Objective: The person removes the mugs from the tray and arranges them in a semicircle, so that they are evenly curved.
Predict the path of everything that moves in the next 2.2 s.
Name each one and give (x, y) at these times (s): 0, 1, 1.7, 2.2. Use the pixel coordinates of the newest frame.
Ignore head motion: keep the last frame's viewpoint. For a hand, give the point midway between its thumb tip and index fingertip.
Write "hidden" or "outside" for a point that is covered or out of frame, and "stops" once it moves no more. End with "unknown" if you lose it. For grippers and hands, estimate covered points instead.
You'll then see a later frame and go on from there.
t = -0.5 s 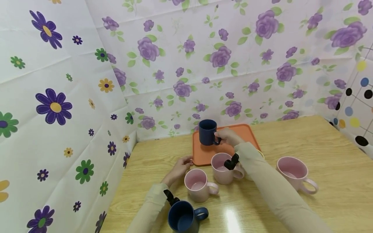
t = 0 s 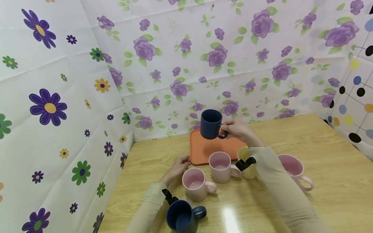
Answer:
dark blue mug: (211, 124) (230, 152) (259, 176) (280, 193)
right hand: (217, 129) (245, 157) (277, 184) (298, 201)

